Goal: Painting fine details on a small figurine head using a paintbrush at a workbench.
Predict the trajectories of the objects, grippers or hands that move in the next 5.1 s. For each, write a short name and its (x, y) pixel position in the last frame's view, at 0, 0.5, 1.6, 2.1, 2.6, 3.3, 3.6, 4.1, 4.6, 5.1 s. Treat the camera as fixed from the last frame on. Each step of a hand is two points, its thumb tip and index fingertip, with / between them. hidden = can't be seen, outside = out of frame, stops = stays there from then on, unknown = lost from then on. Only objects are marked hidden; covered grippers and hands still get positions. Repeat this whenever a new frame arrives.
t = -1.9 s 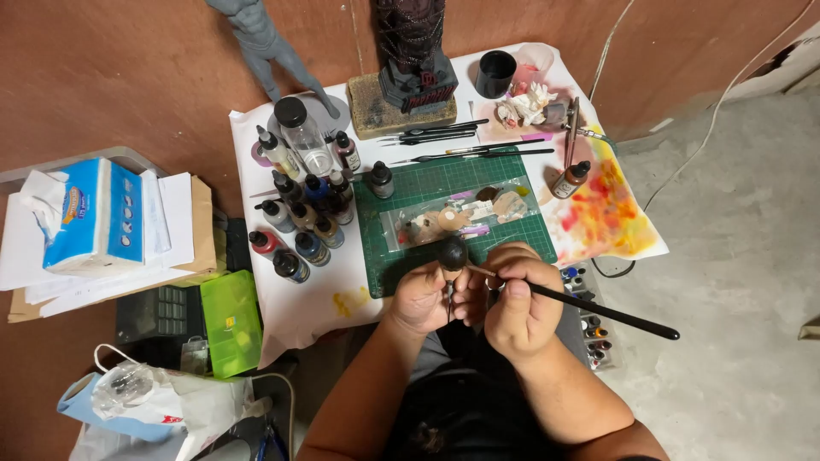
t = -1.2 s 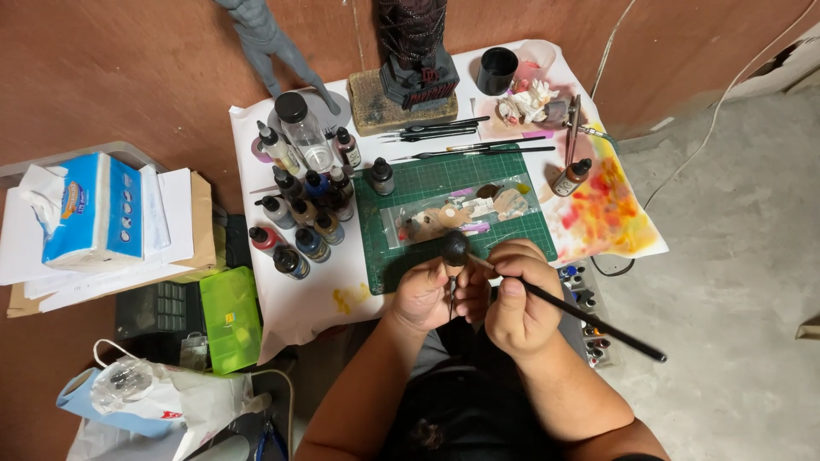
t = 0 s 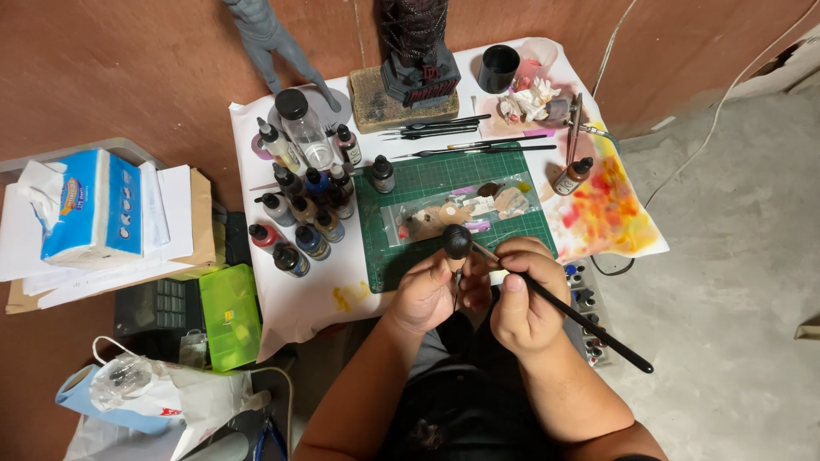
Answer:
black-haired figurine head on a clip stick: (456, 245) (458, 243) (459, 242) (460, 242) (449, 236) (450, 231) (448, 231) (447, 229) (430, 220) (416, 218)
long black paintbrush: (561, 306) (562, 306) (564, 301) (568, 299) (559, 302) (539, 296) (537, 293) (535, 294) (568, 201) (551, 183)
left hand: (447, 261)/(470, 270) (450, 258)/(473, 266) (452, 256)/(477, 263) (453, 256)/(478, 264) (440, 254)/(457, 270) (442, 248)/(456, 261) (441, 249)/(455, 261) (437, 249)/(452, 259) (425, 241)/(437, 251) (413, 240)/(419, 251)
right hand: (517, 274)/(508, 264) (511, 274)/(500, 266) (520, 268)/(506, 259) (521, 269)/(506, 261) (520, 275)/(514, 265) (495, 263)/(488, 257) (494, 261)/(486, 254) (488, 261)/(482, 255) (536, 188)/(532, 190) (523, 175)/(520, 177)

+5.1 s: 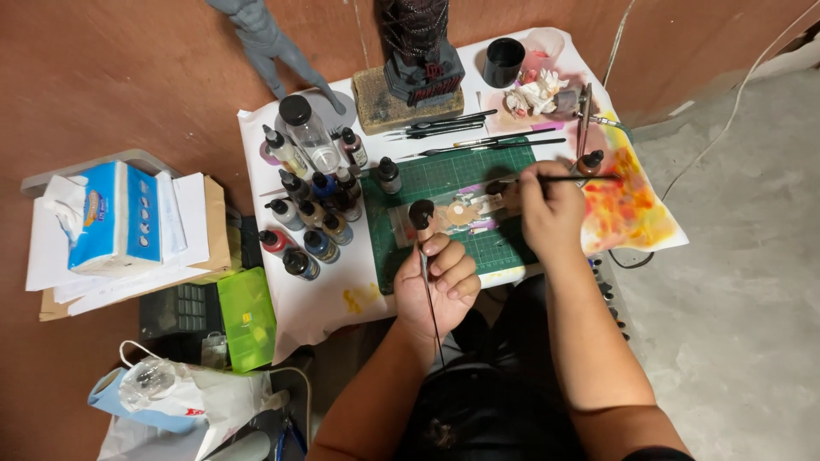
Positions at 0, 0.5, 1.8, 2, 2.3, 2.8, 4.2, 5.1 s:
black-haired figurine head on a clip stick: (422, 219) (453, 223) (459, 226) (460, 227) (459, 228) (461, 228) (462, 225) (456, 220)
long black paintbrush: (559, 178) (572, 264) (555, 272) (557, 273) (560, 272) (561, 275) (562, 275) (577, 212)
left hand: (419, 241)/(426, 252) (447, 247)/(453, 258) (449, 252)/(464, 259) (449, 252)/(464, 260) (449, 252)/(463, 261) (451, 251)/(466, 261) (452, 250)/(468, 259) (452, 242)/(469, 242)
right hand: (530, 171)/(527, 173) (515, 242)/(516, 239) (499, 246)/(498, 244) (499, 246)/(497, 246) (503, 247)/(502, 245) (501, 247)/(499, 250) (499, 249)/(499, 250) (535, 205)/(525, 211)

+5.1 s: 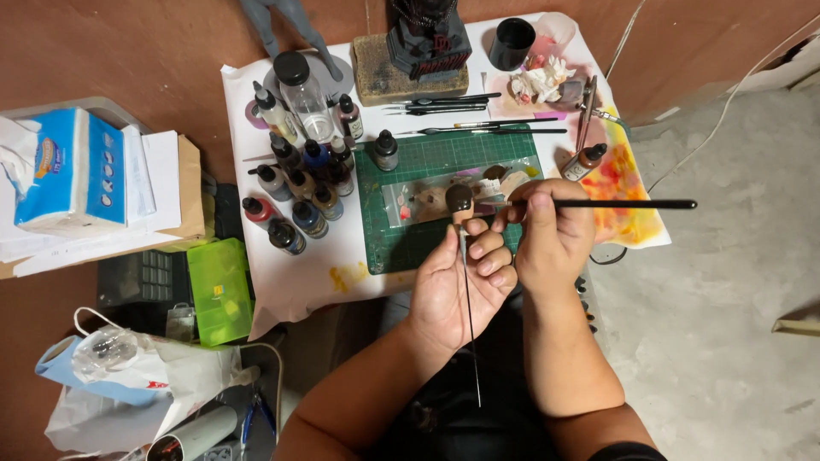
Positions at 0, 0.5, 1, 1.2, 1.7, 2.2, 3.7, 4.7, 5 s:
black-haired figurine head on a clip stick: (460, 202) (461, 205) (463, 205) (464, 205) (432, 194) (434, 196) (450, 206) stops
long black paintbrush: (587, 204) (582, 201) (578, 202) (579, 205) (563, 161) (562, 168) (556, 217) stops
left hand: (453, 225)/(471, 227) (454, 226)/(474, 228) (455, 226)/(475, 229) (456, 226)/(475, 229) (426, 216)/(443, 216) (428, 216)/(443, 218) (441, 224)/(463, 226) stops
right hand: (544, 193)/(533, 198) (534, 191)/(523, 202) (528, 194)/(518, 203) (529, 193)/(519, 203) (532, 160)/(523, 165) (529, 163)/(516, 165) (497, 210)/(496, 211) stops

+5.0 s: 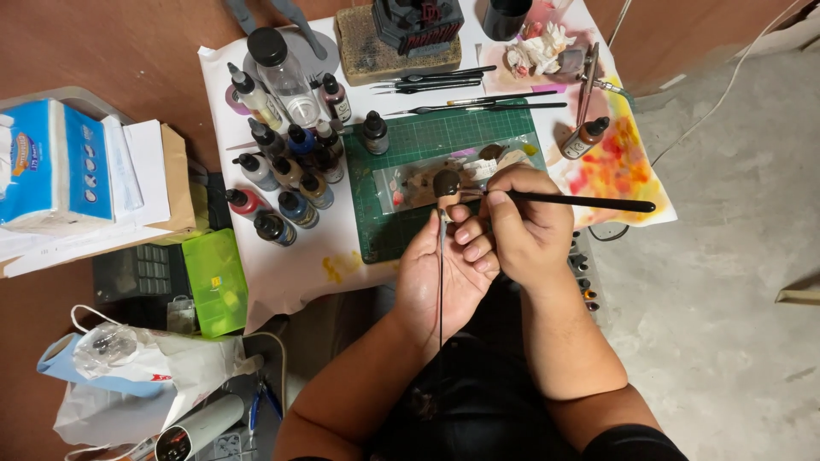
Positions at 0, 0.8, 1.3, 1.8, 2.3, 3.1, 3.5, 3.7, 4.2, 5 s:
long black paintbrush: (557, 199) (558, 203) (558, 201) (560, 201) (561, 205) (563, 210) (564, 209) (569, 211) (580, 212) (590, 213)
left hand: (436, 209)/(458, 211) (437, 210)/(457, 213) (439, 210)/(459, 213) (438, 210)/(459, 213) (438, 209)/(459, 214) (440, 212)/(456, 219) (440, 212)/(457, 219) (439, 212)/(456, 220) (441, 211)/(458, 218) (449, 214)/(476, 218)
right hand: (495, 189)/(493, 191) (492, 195)/(492, 198) (492, 194)/(491, 197) (495, 195)/(494, 196) (498, 195)/(496, 197) (500, 194)/(497, 198) (502, 194)/(498, 201) (507, 194)/(503, 198) (520, 194)/(516, 194) (526, 199)/(520, 202)

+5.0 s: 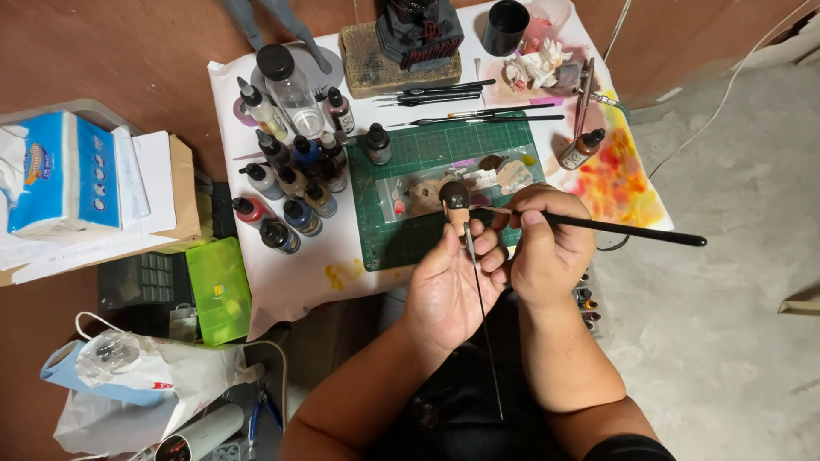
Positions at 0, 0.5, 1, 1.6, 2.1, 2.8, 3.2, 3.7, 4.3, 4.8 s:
left hand: (450, 224)/(477, 228) (446, 222)/(476, 226) (448, 222)/(476, 225) (448, 224)/(476, 227) (461, 225)/(480, 225) (464, 225)/(473, 231) (463, 225)/(472, 231) (468, 225)/(476, 231) stops

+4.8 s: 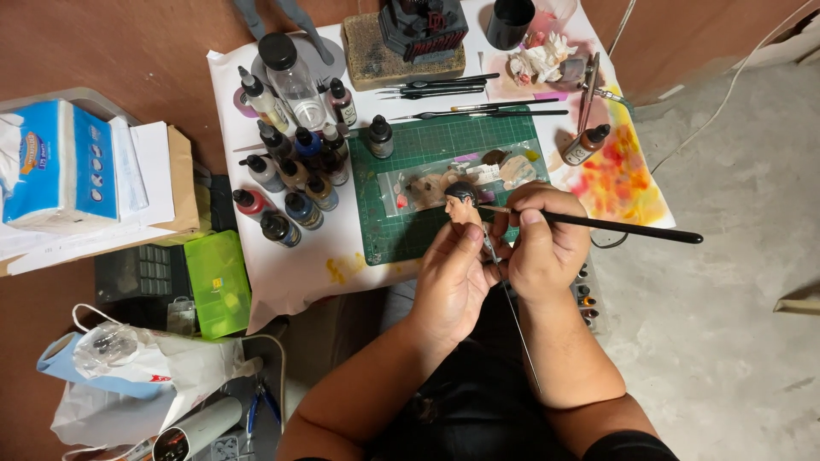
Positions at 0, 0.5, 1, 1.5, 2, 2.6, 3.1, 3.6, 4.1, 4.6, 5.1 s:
black-haired figurine head on a clip stick: (460, 202) (460, 202) (461, 202) (462, 203) (463, 202) (430, 203) (434, 198) (462, 194) (464, 206) stops
long black paintbrush: (589, 222) (587, 222) (589, 223) (589, 224) (590, 223) (543, 169) (600, 256) (598, 300) (573, 308) (570, 308) (578, 306)
left hand: (478, 223)/(484, 230) (478, 225)/(483, 233) (478, 225)/(484, 233) (480, 225)/(484, 234) (479, 223)/(486, 230) (438, 230)/(437, 234) (451, 221)/(453, 221) (492, 212)/(492, 213) (492, 224)/(487, 225) stops
right hand: (529, 209)/(520, 209) (529, 206)/(519, 207) (531, 207)/(521, 208) (530, 206)/(520, 207) (528, 207)/(518, 207) (515, 164)/(514, 158) (541, 226)/(547, 220) (527, 250)/(532, 248) (507, 255)/(511, 253) (502, 255)/(502, 253) (513, 248)/(511, 248)

